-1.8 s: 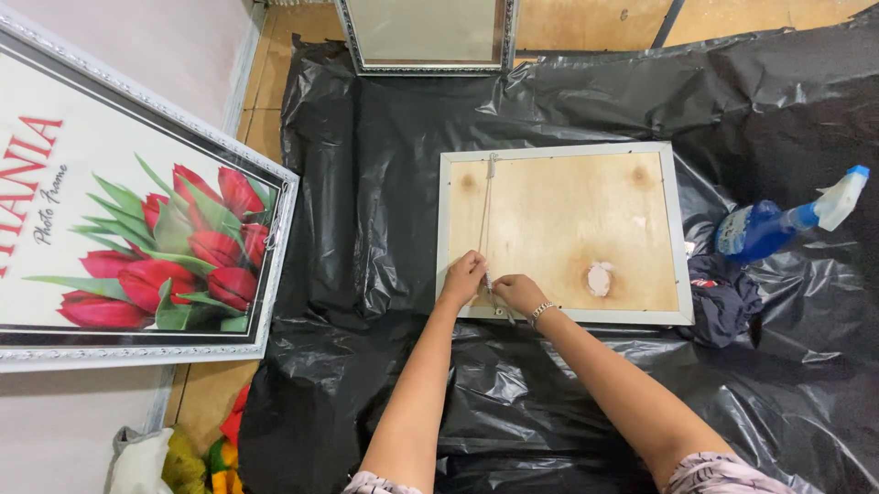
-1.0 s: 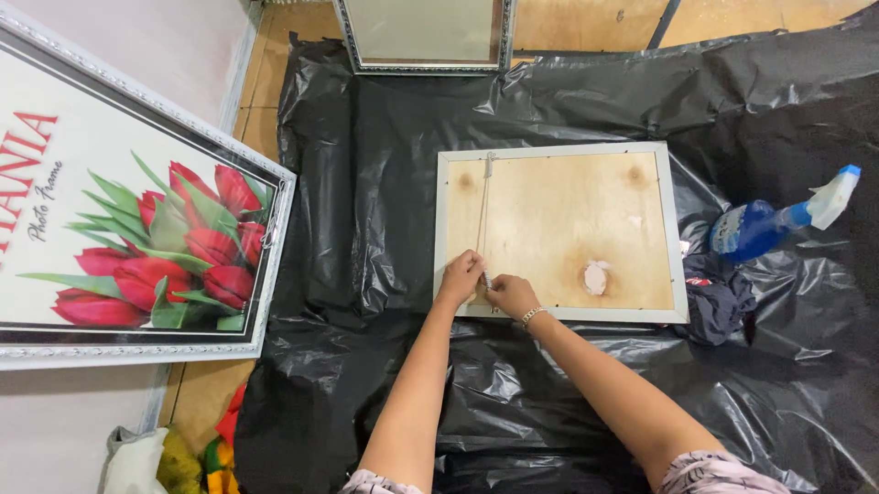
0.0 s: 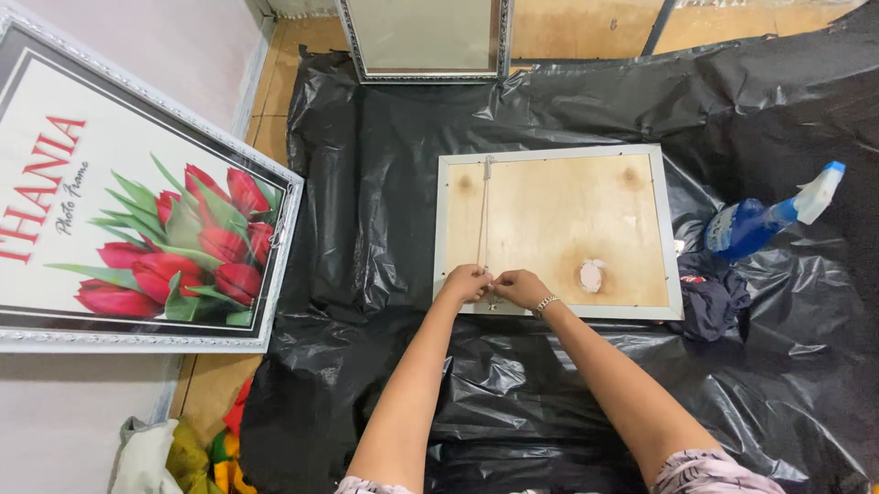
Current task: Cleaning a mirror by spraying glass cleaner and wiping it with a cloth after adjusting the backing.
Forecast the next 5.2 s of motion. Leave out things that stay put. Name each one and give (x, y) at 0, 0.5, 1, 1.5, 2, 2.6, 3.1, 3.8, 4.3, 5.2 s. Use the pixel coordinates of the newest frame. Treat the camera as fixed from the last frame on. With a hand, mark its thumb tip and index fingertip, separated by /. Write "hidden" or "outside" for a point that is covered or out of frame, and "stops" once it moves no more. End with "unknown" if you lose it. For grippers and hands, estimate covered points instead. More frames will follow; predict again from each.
right hand: (493, 291)/(493, 289) (489, 285)/(490, 289) (493, 275)/(493, 283) (501, 272)/(501, 276) (498, 285)/(499, 277) (499, 289)/(500, 284) (497, 288)/(495, 294) (490, 294)/(497, 296) (491, 291)/(496, 299) (499, 293)/(503, 287)

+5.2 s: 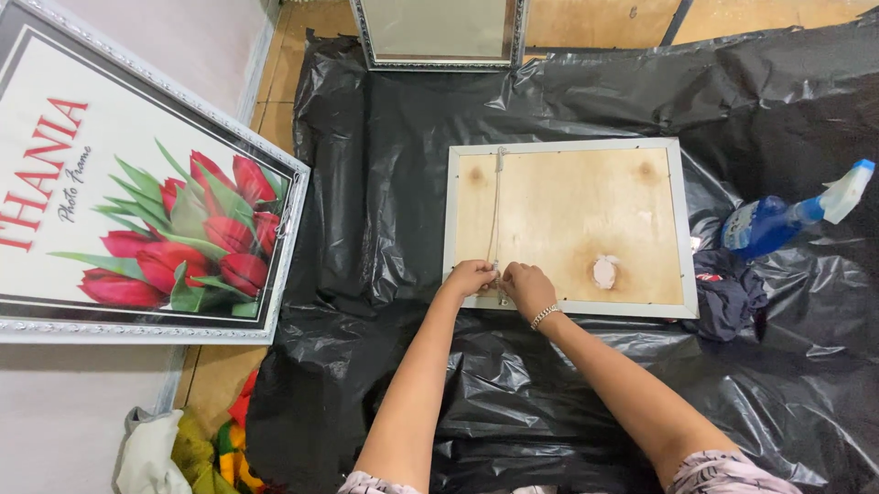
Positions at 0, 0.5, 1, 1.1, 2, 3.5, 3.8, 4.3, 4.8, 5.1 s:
right hand: (505, 287)/(509, 281) (503, 287)/(499, 287) (488, 300)/(496, 295) (493, 293)/(501, 293) (505, 288)/(507, 286) (486, 297)/(497, 296) (494, 290)/(504, 292) (498, 290)/(501, 290) stops

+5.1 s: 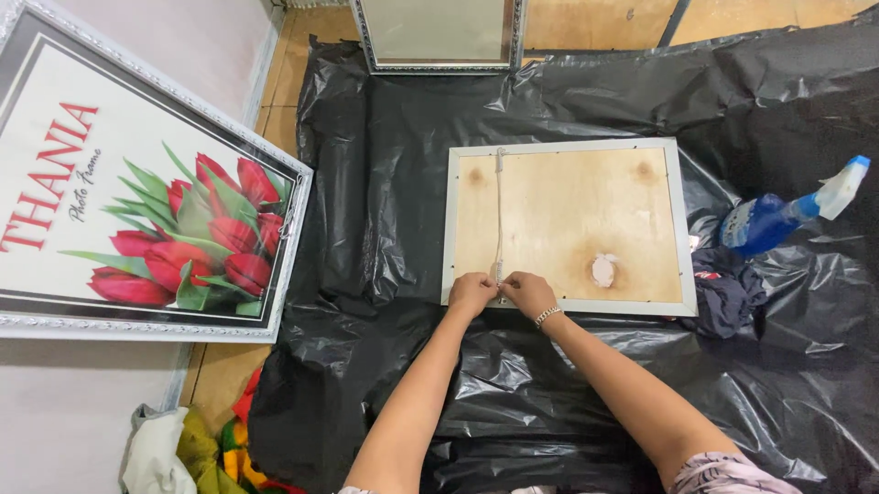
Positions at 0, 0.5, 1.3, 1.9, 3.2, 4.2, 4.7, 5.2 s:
left hand: (495, 291)/(495, 290) (496, 294)/(494, 289) (495, 293)/(496, 291) (495, 288)/(492, 289) (496, 292)/(490, 293) (479, 275)/(481, 270) (455, 240)/(449, 236) (503, 256)/(500, 255)
right hand: (502, 288)/(504, 286) (501, 291)/(507, 283) (500, 296)/(501, 290) (504, 293)/(503, 293) (501, 289)/(503, 288) (492, 292)/(495, 287) (499, 284)/(502, 280) (502, 273)/(505, 261)

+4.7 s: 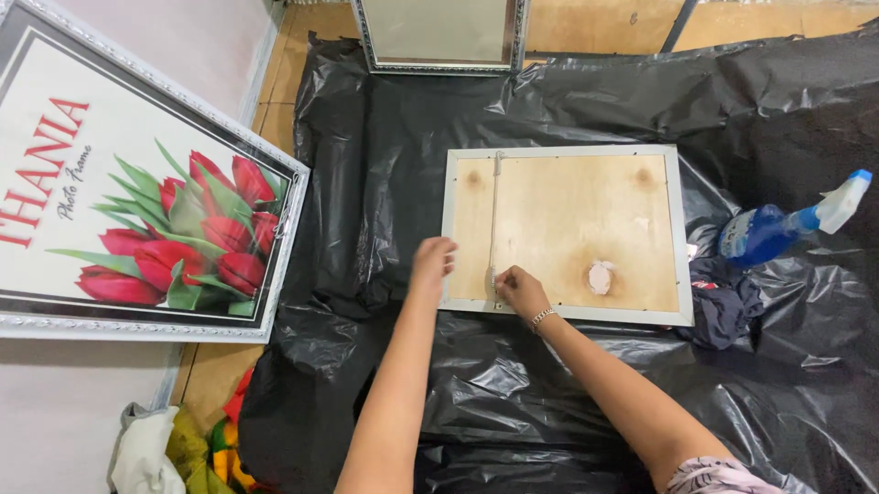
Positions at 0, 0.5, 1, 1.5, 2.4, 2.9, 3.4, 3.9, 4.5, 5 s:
thin hanging cord: (493, 229) (500, 224) (496, 222) (488, 225) (475, 227) (463, 220) (459, 216) (469, 240) stops
left hand: (454, 243)/(448, 239) (501, 260)/(498, 259) (503, 261)/(499, 262) (496, 256)/(494, 256) (490, 244)/(488, 246) (472, 233)/(468, 232) (456, 234)/(439, 228) (454, 242)/(433, 244) (442, 273)/(429, 277) (438, 263)/(434, 280)
right hand: (497, 289)/(500, 284) (500, 278)/(504, 266) (498, 268)/(498, 268) (498, 270)/(495, 273) (495, 281)/(494, 285) (527, 268)/(540, 244) (525, 272)/(536, 244) (591, 259)/(595, 244) (657, 279)/(678, 266) (661, 277)/(681, 274)

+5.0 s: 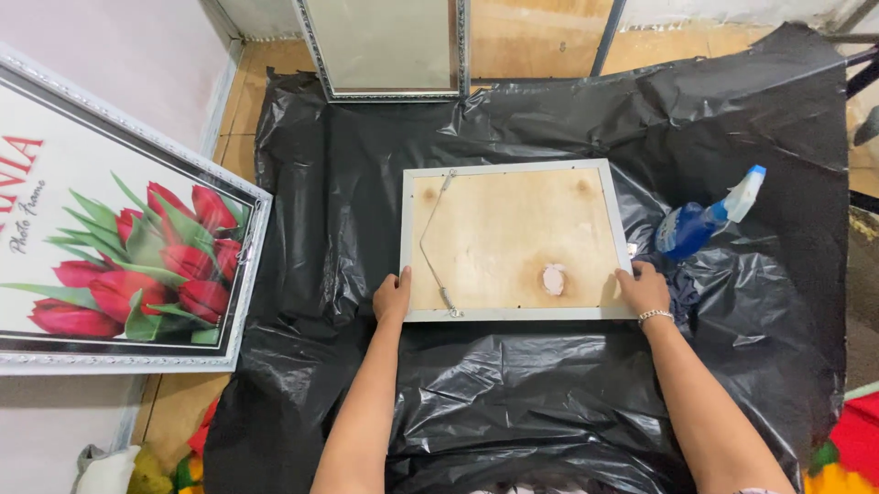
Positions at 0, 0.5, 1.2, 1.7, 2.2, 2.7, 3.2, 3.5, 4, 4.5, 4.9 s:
silver-framed mirror with wooden backing: (515, 242) (513, 219) (507, 279) (510, 263) (510, 235) (514, 215) (512, 182) (492, 221) (498, 243) (494, 240) (495, 233)
left hand: (406, 269)/(405, 287) (395, 236)/(387, 257) (378, 302)/(360, 314) (344, 272)/(362, 254) (378, 241)/(384, 225) (387, 216)/(384, 209) (371, 182)/(373, 187) (379, 197)/(379, 215) (403, 225)/(391, 221) (438, 255)/(430, 233) (367, 293)/(354, 278)
right hand: (613, 269)/(632, 266) (616, 251)/(631, 259) (626, 309)/(626, 286) (646, 274)/(633, 272) (664, 226)/(640, 240) (625, 245)/(639, 195) (625, 219)/(627, 204) (599, 229)/(599, 226) (590, 246)/(601, 246) (579, 256)/(596, 241) (619, 258)/(619, 245)

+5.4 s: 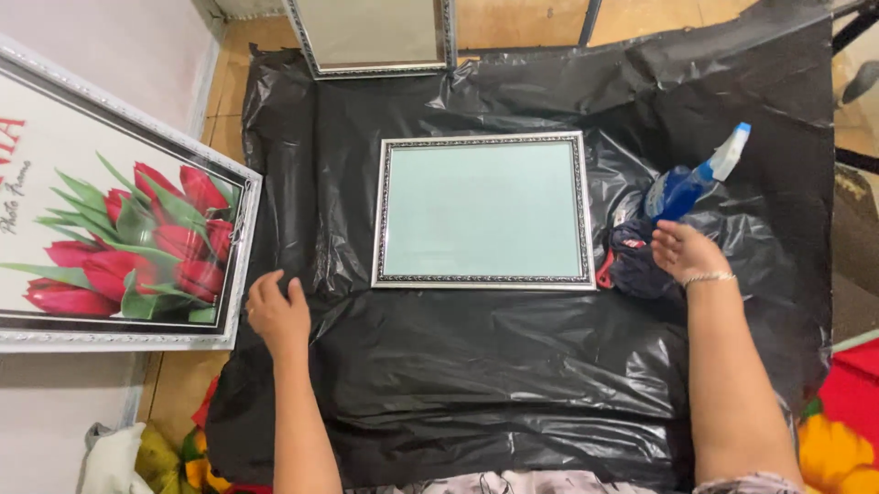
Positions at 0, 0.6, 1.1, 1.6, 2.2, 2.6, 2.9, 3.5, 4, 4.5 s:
blue glass cleaner spray bottle: (689, 182) (689, 182) (681, 175) (572, 266) (541, 260) (534, 260) (511, 262) (474, 255) (510, 275) (538, 269)
left hand: (294, 284)/(279, 274) (408, 270)/(368, 242) (417, 293)/(388, 237) (423, 295)/(392, 244) stops
right hand: (671, 224)/(661, 224) (677, 205)/(706, 210) (689, 150)/(718, 138) (550, 223)/(570, 235) (520, 218)/(540, 222) (513, 221)/(532, 222) (484, 226)/(499, 224) (442, 225)/(458, 220) (469, 257)/(482, 248) (500, 244)/(516, 244)

